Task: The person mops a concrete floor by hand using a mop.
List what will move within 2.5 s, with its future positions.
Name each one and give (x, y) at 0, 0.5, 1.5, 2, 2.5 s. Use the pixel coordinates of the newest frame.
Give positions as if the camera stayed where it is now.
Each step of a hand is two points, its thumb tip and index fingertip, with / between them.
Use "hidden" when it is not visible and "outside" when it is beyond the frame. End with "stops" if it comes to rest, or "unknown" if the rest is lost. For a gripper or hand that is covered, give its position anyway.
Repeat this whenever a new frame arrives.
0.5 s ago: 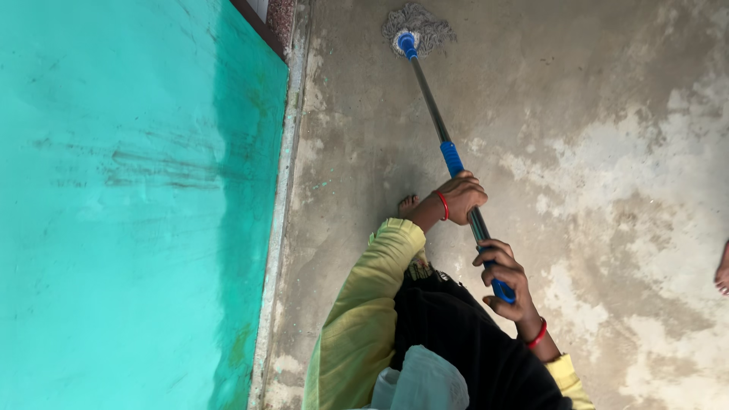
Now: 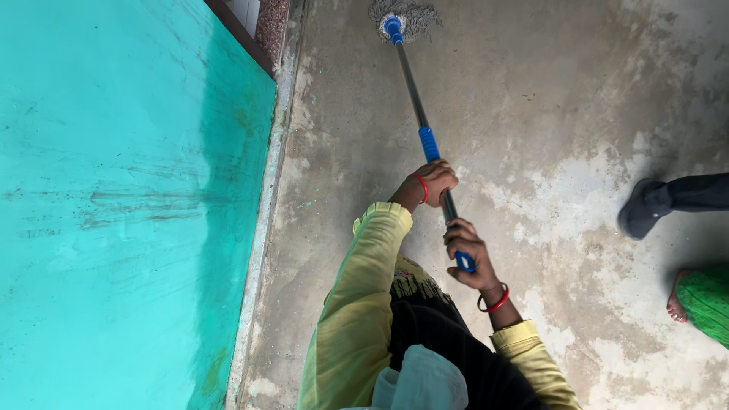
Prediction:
string mop with blue and metal handle: (428, 142) (453, 253) (428, 157) (421, 150) (425, 232)
left hand: (441, 197)/(442, 192) (492, 306)/(473, 289) (440, 213)/(440, 208) (426, 203)/(430, 199) (440, 276)/(441, 271)
right hand: (450, 272)/(455, 257) (497, 408)/(499, 401) (457, 273)/(454, 275) (438, 260)/(440, 260) (455, 374)/(454, 370)

